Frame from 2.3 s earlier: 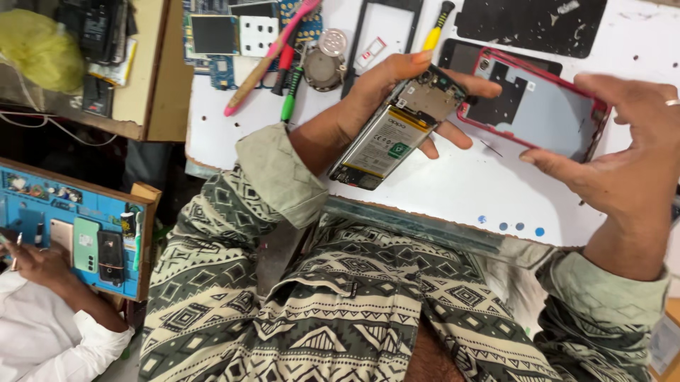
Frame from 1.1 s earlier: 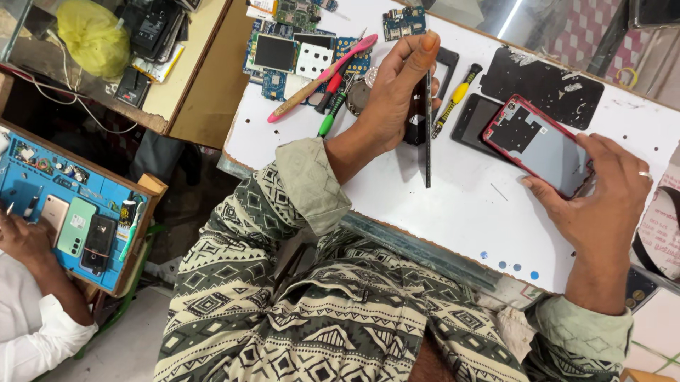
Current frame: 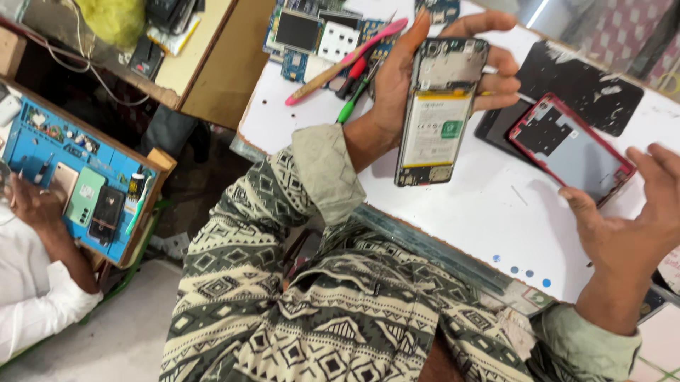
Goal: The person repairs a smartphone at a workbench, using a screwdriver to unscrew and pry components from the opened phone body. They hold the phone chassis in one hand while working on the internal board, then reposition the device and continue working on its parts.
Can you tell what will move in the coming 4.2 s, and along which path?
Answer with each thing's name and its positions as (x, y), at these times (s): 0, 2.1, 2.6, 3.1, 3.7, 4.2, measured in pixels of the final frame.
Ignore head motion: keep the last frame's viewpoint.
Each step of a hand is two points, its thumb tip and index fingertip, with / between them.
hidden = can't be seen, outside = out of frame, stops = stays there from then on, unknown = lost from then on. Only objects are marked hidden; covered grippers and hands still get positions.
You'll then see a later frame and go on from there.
opened smartphone body with battery: (441, 112) (477, 206) stops
red phone back cover: (571, 151) (571, 151) (571, 151) (571, 151) (599, 169) (593, 160)
yellow and black screwdriver: (515, 133) (515, 133) (565, 160) (624, 191) (673, 198) (667, 177)
right hand: (557, 199)/(629, 168) (552, 202)/(568, 171) (530, 134)/(534, 123) (641, 198)/(635, 200) (598, 227)/(656, 182) (622, 217)/(644, 163)

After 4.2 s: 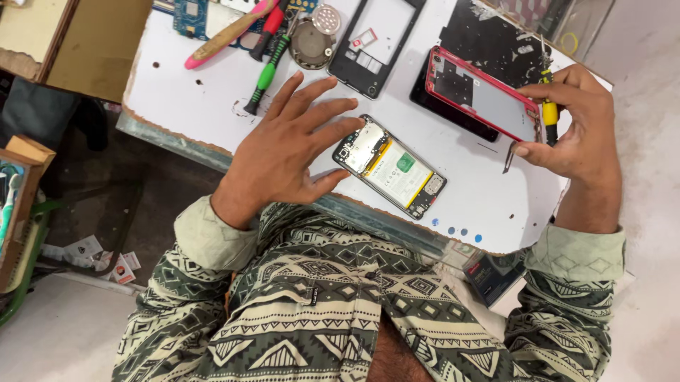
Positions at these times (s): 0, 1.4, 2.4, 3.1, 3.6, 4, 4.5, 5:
opened smartphone body with battery: (390, 167) (408, 150) (404, 137) (421, 125) (411, 135) (411, 145) (415, 148) (408, 144)
red phone back cover: (483, 95) (485, 112) (472, 101) stops
yellow and black screwdriver: (549, 104) (541, 129) (457, 136) (473, 120) (477, 130) (481, 153) (489, 154) (479, 155)
left hand: (347, 172)/(360, 122) (362, 148)/(340, 129) (335, 172)/(317, 150) (335, 155)/(357, 137) (330, 148)/(326, 133) (343, 162)/(341, 147) (351, 161)/(349, 149) (334, 157)/(344, 145)
right hand: (513, 155)/(529, 97) (501, 168)/(530, 122) (427, 149)/(439, 132) (440, 133)/(450, 124) (445, 145)/(456, 135) (457, 157)/(461, 152) (463, 160)/(467, 151) (448, 189)/(458, 150)

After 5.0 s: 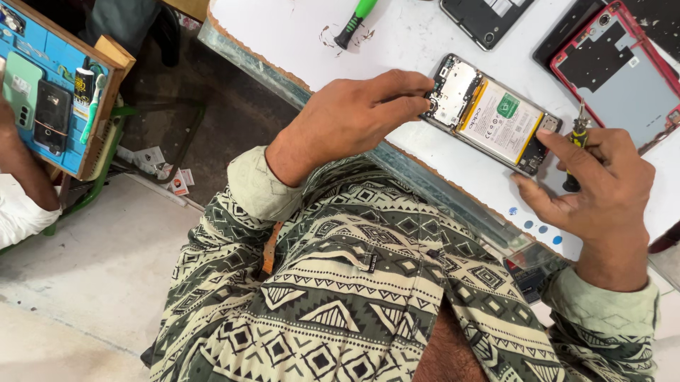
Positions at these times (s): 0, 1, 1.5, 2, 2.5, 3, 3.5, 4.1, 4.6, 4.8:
opened smartphone body with battery: (491, 116) (517, 113) stops
yellow and black screwdriver: (577, 146) (675, 192) outside (570, 86) (536, 103) (553, 129) (534, 165) (551, 133) (544, 116) (536, 129)
left hand: (408, 114)/(423, 103) (449, 107)/(486, 68) unknown
right hand: (521, 176)/(550, 135) (655, 186)/(665, 168) (664, 140)/(679, 95) (516, 103)/outside (498, 110)/(624, 79) (503, 157)/(586, 131) (514, 176)/(565, 176) (517, 143)/(596, 133) (498, 165)/(591, 134) (531, 137)/(580, 133)

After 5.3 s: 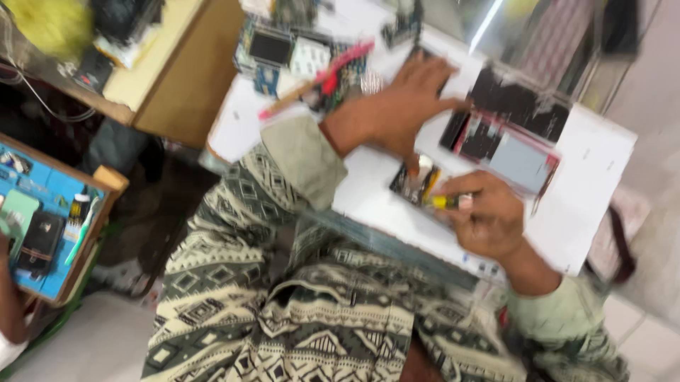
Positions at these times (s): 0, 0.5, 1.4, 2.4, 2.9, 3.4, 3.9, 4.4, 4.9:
yellow and black screwdriver: (441, 202) (494, 189) (536, 177) (452, 180) (461, 174) (449, 184) (454, 174) (451, 179) (514, 165)
right hand: (435, 209)/(458, 195) (491, 191)/(547, 180) (519, 178)/(586, 184) (446, 190)/(480, 172) (446, 190)/(483, 170) (442, 199)/(469, 182) (450, 194)/(488, 170) (457, 194)/(483, 169) (502, 172)/(567, 155)

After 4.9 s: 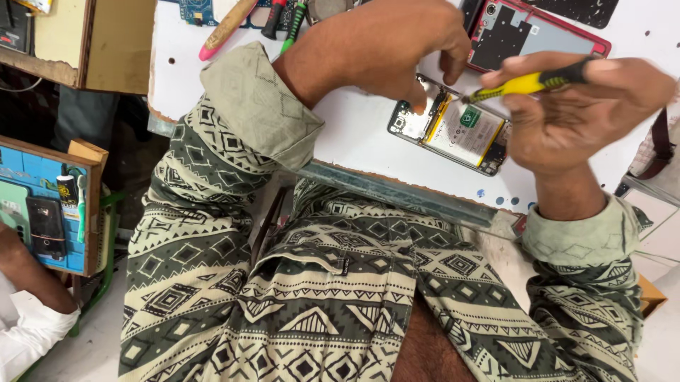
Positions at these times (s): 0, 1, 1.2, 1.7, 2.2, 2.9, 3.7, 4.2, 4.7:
yellow and black screwdriver: (523, 84) (554, 56) (525, 48) (533, 49) (518, 56) (514, 64) (521, 63) (518, 69) (542, 59)
left hand: (426, 103)/(448, 79) (452, 41)/(452, 15) (417, 81)/(438, 40) (411, 90)/(430, 57) (418, 87)/(436, 52) (417, 98)/(432, 59) (413, 98)/(434, 58) (408, 104)/(436, 65) (427, 105)/(455, 65)
right hand: (509, 92)/(590, 65) (537, 61)/(630, 35) (509, 63)/(595, 29) (515, 62)/(604, 25) (497, 75)/(576, 38) (507, 72)/(582, 45) (515, 61)/(580, 39) (502, 82)/(578, 39) (532, 68)/(624, 35)

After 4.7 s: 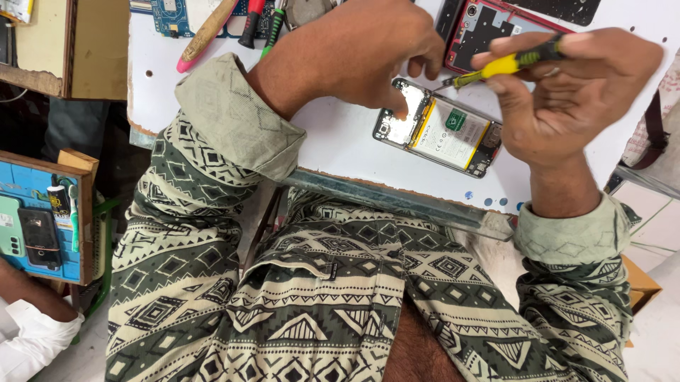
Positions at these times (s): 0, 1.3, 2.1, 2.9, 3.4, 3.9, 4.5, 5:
yellow and black screwdriver: (501, 66) (439, 94) (406, 117) (417, 102) (424, 102) (421, 102) (421, 100) outside
left hand: (402, 110)/(426, 70) (399, 85)/(416, 47) (407, 88)/(413, 49) (418, 83)/(427, 39) (423, 86)/(441, 38) (419, 81)/(430, 37) (411, 86)/(422, 41) (445, 60)/(465, 23)
right hand: (494, 74)/(573, 43) (441, 101)/(497, 69) (409, 140)/(434, 108) (414, 126)/(453, 81) (418, 123)/(462, 75) (427, 114)/(474, 71) (420, 121)/(461, 70) (583, 4)/outside

